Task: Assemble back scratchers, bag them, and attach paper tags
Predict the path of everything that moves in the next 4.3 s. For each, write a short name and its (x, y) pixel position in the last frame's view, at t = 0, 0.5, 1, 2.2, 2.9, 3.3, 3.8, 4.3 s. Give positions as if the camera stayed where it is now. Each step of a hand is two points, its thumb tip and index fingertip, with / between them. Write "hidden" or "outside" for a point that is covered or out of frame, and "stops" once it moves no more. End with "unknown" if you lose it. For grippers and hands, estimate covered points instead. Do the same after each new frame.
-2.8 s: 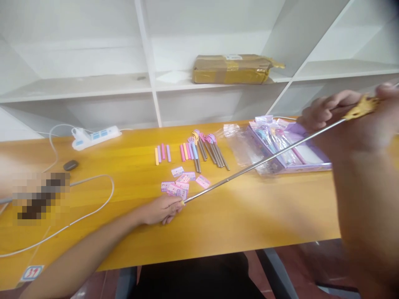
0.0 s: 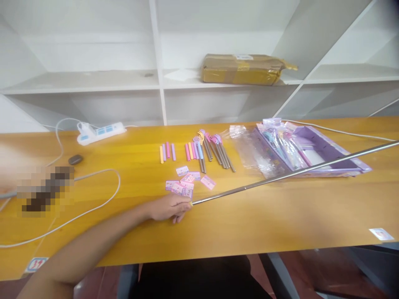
yellow telescopic back scratcher: (293, 174) (294, 179) (278, 161) (202, 182) (190, 190) (191, 191) (191, 193) (191, 194)
left hand: (191, 205)/(181, 216) (191, 207)/(179, 217) (187, 202)/(178, 215) (186, 198)/(177, 209) (186, 195)/(177, 207) (185, 195)/(176, 208) stops

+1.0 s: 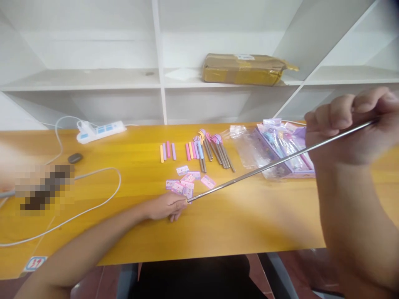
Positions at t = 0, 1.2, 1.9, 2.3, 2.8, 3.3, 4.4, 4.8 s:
yellow telescopic back scratcher: (281, 162) (203, 182) (191, 190) (192, 191) (192, 193) (192, 194) (183, 186) (183, 185)
left hand: (188, 202)/(178, 215) (187, 197)/(177, 208) (187, 194)/(178, 206) (186, 195)/(177, 207) (188, 196)/(177, 207) (186, 198)/(176, 208) (182, 191)/(172, 202) (182, 187)/(173, 200)
right hand: (383, 91)/(359, 116) (232, 141)/(206, 153) (204, 172)/(192, 189) (203, 175)/(193, 190) (197, 182)/(192, 192) (198, 185)/(191, 196) unknown

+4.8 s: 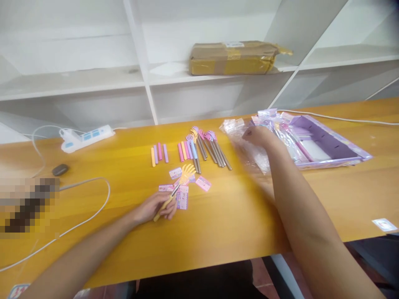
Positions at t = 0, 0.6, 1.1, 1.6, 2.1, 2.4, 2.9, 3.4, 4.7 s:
yellow telescopic back scratcher: (175, 192) (176, 188) (183, 181) (193, 177) (193, 175) (193, 174) (192, 175) (190, 176) (167, 179)
clear plastic bag: hidden (182, 192) (175, 185) (129, 160) (136, 161) (136, 160) (138, 162) (132, 164) (147, 167)
left hand: (172, 195)/(164, 209) (178, 208)/(184, 202) (179, 206)/(177, 209) (143, 167)/(142, 170) (146, 167)/(144, 170) (146, 167)/(144, 170) (148, 167)/(148, 170) (152, 171)/(149, 172) (158, 174)/(155, 173)

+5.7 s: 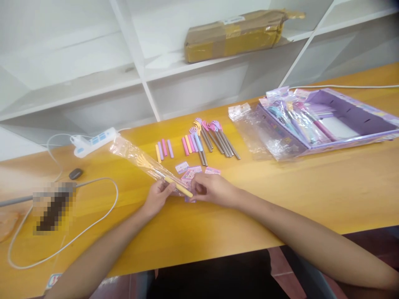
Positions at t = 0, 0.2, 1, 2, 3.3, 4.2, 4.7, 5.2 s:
yellow telescopic back scratcher: (164, 176) (168, 177) (169, 172) (185, 221) (184, 230) (189, 232) (190, 234) (191, 238)
clear plastic bag: (152, 167) (163, 171) (166, 168) (184, 220) (186, 234) (190, 235) (192, 236) (192, 239)
pink paper tag: (213, 171) (213, 171) (213, 171) (213, 171) (209, 179) (192, 183) (185, 180) (184, 178)
left hand: (175, 183)/(179, 186) (186, 196)/(190, 197) (182, 194)/(184, 186) (167, 176)/(168, 177) (164, 174)/(168, 178) (174, 179)/(177, 183) (177, 180)/(181, 184) (174, 179)/(179, 182)
right hand: (190, 202)/(196, 193) (188, 209)/(187, 188) (188, 199)/(191, 199) (209, 256)/(212, 247) (207, 182)/(213, 175) (194, 181)/(195, 176) (191, 179)/(194, 179) (190, 179)/(193, 176)

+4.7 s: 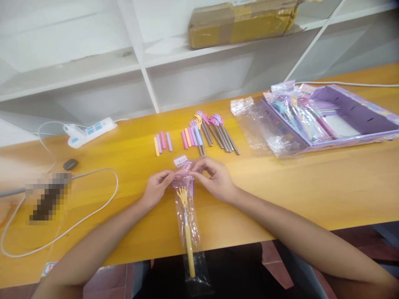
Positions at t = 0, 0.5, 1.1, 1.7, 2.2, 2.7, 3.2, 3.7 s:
left hand: (175, 174)/(179, 178) (172, 172)/(176, 176) (172, 172)/(177, 176) (172, 172)/(177, 176) (171, 173)/(176, 176) (183, 183)/(185, 179) (184, 186)/(186, 183) (184, 184)/(182, 181)
right hand: (190, 172)/(193, 173) (189, 173)/(191, 170) (189, 175)/(185, 174) (187, 183)/(181, 181) (189, 185)/(181, 182) (196, 183)/(184, 181) (195, 186)/(189, 185) (192, 186)/(191, 185)

